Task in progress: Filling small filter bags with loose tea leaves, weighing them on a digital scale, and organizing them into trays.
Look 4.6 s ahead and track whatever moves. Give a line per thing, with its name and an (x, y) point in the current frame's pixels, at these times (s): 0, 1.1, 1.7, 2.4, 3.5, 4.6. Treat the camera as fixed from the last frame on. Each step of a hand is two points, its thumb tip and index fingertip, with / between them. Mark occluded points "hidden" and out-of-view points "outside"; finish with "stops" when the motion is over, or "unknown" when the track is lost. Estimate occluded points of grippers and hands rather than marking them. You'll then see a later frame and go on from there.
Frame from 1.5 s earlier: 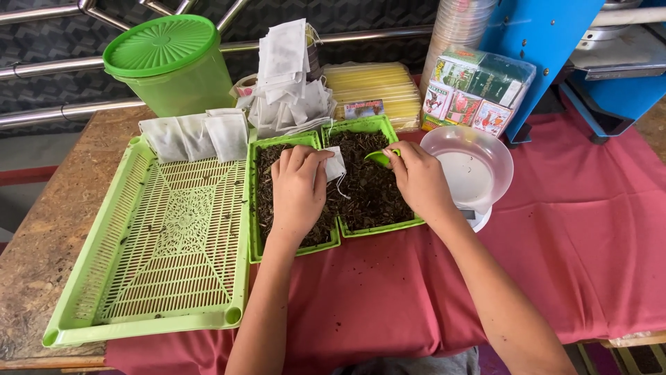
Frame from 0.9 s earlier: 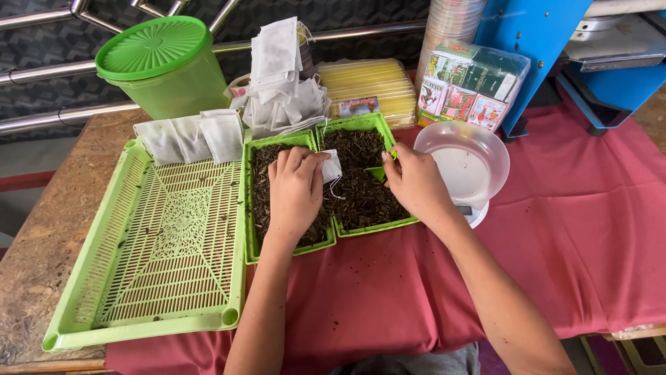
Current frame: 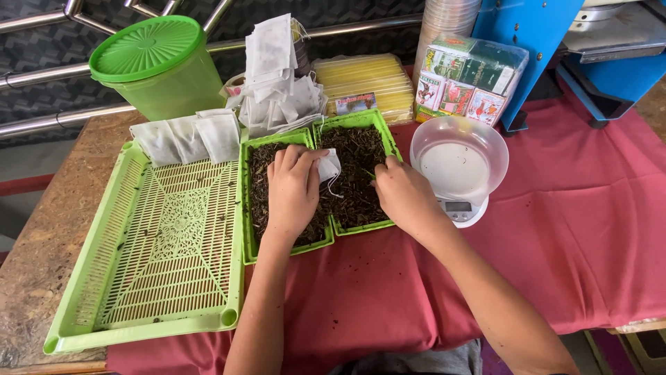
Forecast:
white drawstring filter bag: (327, 165) (318, 159) (323, 166) (320, 168) (329, 179) (319, 176)
green plastic spoon: (376, 179) (371, 159) (365, 171) (359, 168) (358, 173) (333, 170)
left hand: (312, 163)/(326, 156) (302, 157)/(309, 153) (316, 164)/(324, 161) (325, 166)/(327, 157) (340, 194)/(338, 162) (333, 179)/(330, 161)
right hand: (377, 182)/(385, 183) (378, 160)/(383, 156) (376, 172)/(372, 165) (371, 165)/(364, 159) (373, 180)/(363, 170) (350, 173)/(336, 167)

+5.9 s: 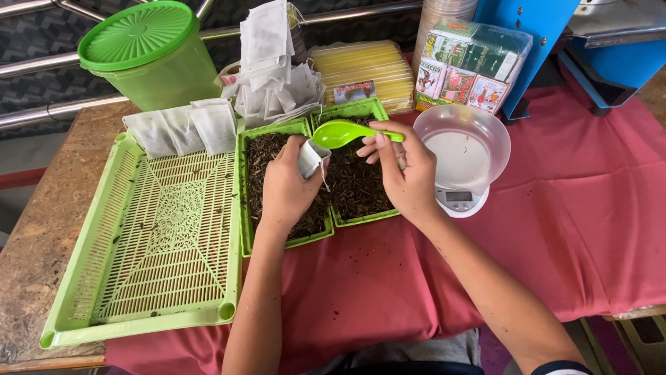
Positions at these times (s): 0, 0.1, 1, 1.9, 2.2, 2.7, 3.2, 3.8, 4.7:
white drawstring filter bag: (311, 159) (311, 160) (309, 160) (307, 159) (307, 159) (309, 160) (320, 173) (319, 174) (298, 163)
green plastic spoon: (357, 131) (366, 127) (373, 154) (371, 162) (374, 156) (369, 144) (365, 154) (336, 163) (315, 159)
left hand: (325, 160)/(310, 146) (325, 159)/(311, 142) (325, 158)/(310, 145) (324, 156)/(308, 144) (323, 155)/(308, 143) (323, 158)/(309, 145) (327, 181)/(320, 154) (324, 179)/(321, 152) (323, 153)/(312, 150)
right hand: (382, 138)/(370, 125) (390, 133)/(381, 122) (378, 142)/(378, 147) (378, 152)/(376, 162) (386, 147)/(378, 153) (396, 136)/(385, 138) (390, 131)/(379, 140) (346, 161)/(335, 160) (344, 176)/(328, 170)

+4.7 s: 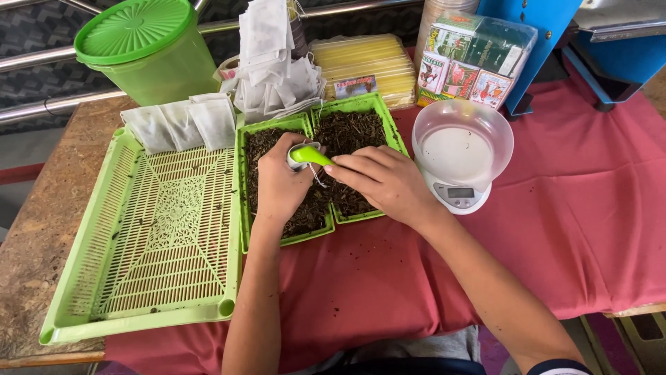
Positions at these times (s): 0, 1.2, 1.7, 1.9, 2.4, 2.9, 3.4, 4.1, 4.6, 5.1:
white drawstring filter bag: (298, 159) (295, 170) (307, 175) (310, 176) (328, 150) (349, 126) (345, 126) (346, 129) (346, 124) (345, 132)
green plastic spoon: (315, 156) (366, 172) stops
left hand: (323, 150)/(312, 147) (250, 130)/(305, 107) (267, 134)/(324, 112) (268, 136)/(325, 108) (315, 136)/(322, 117) (337, 161)/(335, 149) (334, 157)/(334, 147) (347, 161)/(340, 157) (343, 159)/(339, 156) (336, 154)/(333, 160)
right hand: (345, 173)/(328, 167) (341, 184)/(351, 164) (328, 189)/(323, 169) (325, 193)/(317, 176) (339, 168)/(339, 160) (358, 154)/(369, 142) (358, 157)/(353, 144) (360, 153)/(353, 139) (358, 152)/(351, 143) (355, 156)/(350, 147)

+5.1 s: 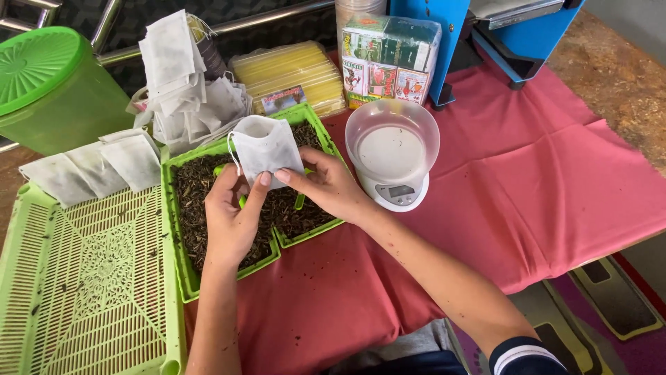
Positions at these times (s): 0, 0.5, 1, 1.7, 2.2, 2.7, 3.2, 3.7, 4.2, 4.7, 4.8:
white drawstring filter bag: (266, 151) (265, 165) (276, 167) (260, 151) (273, 139) (254, 132) (252, 134) (261, 150) (269, 153) (271, 161) (271, 162)
left hand: (261, 175)/(260, 181) (262, 174)/(261, 173) (274, 174)/(279, 180) (249, 167)/(258, 181) (263, 169)/(265, 164) (255, 168)/(263, 169) (257, 169)/(260, 165) (266, 176)/(263, 175) (259, 171)/(256, 161) (262, 172)/(263, 171) (264, 174)/(263, 173)
right hand: (281, 174)/(275, 165) (282, 167)/(275, 165) (288, 157)/(282, 160) (277, 173)/(273, 170) (288, 164)/(282, 151) (284, 166)/(286, 175) (280, 168)/(288, 180) (278, 172)/(270, 163) (286, 165)/(273, 152) (282, 170)/(274, 161) (280, 166)/(272, 160)

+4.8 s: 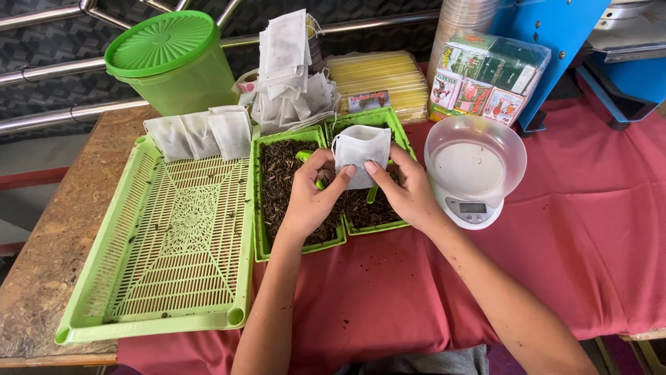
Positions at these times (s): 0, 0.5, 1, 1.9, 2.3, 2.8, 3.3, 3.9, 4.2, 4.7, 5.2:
white drawstring filter bag: (361, 156) (355, 166) (361, 167) (357, 138) (363, 132) (366, 135) (364, 129) (357, 140) (353, 146) (354, 143) (344, 132)
left hand: (352, 165)/(350, 165) (351, 161)/(349, 162) (357, 165)/(354, 166) (355, 164)/(356, 174) (353, 160)/(359, 176) (353, 165)/(351, 185) (355, 162)/(358, 176) (351, 161)/(347, 160) (350, 166)/(343, 164) (351, 162)/(346, 164) (344, 158)/(355, 174)
right hand: (370, 161)/(362, 154) (362, 162)/(372, 179) (371, 161)/(369, 166) (377, 158)/(372, 174) (371, 157)/(362, 170) (380, 161)/(372, 174) (380, 160)/(377, 167) (365, 162)/(356, 152) (369, 163)/(362, 160) stops

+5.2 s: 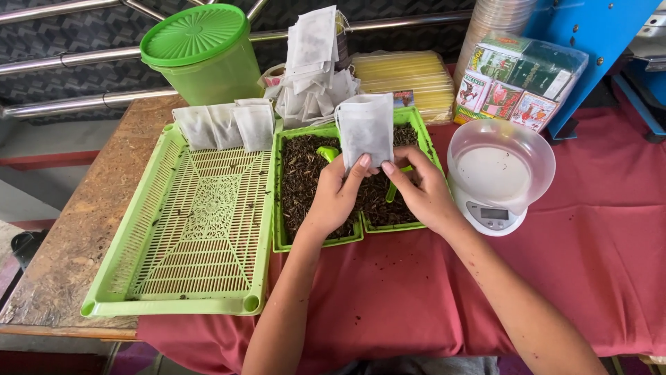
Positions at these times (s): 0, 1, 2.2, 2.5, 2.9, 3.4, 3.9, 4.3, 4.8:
white drawstring filter bag: (366, 130) (378, 162) (401, 152) (402, 150) (407, 146) (405, 150) (409, 141) (396, 131) (376, 135)
left hand: (366, 156)/(375, 173) (386, 166)/(377, 172) (329, 146)/(328, 127) (329, 147)/(328, 128) (326, 147)/(326, 127) (326, 147)/(326, 128) (328, 148)/(331, 132) (375, 162)/(376, 151) (367, 160)/(366, 156)
right hand: (387, 164)/(384, 164) (395, 158)/(391, 168) (409, 151)/(421, 127) (412, 148)/(426, 125) (415, 145)/(428, 124) (413, 148)/(425, 128) (421, 141)/(438, 127) (398, 152)/(410, 149) (387, 163)/(384, 156)

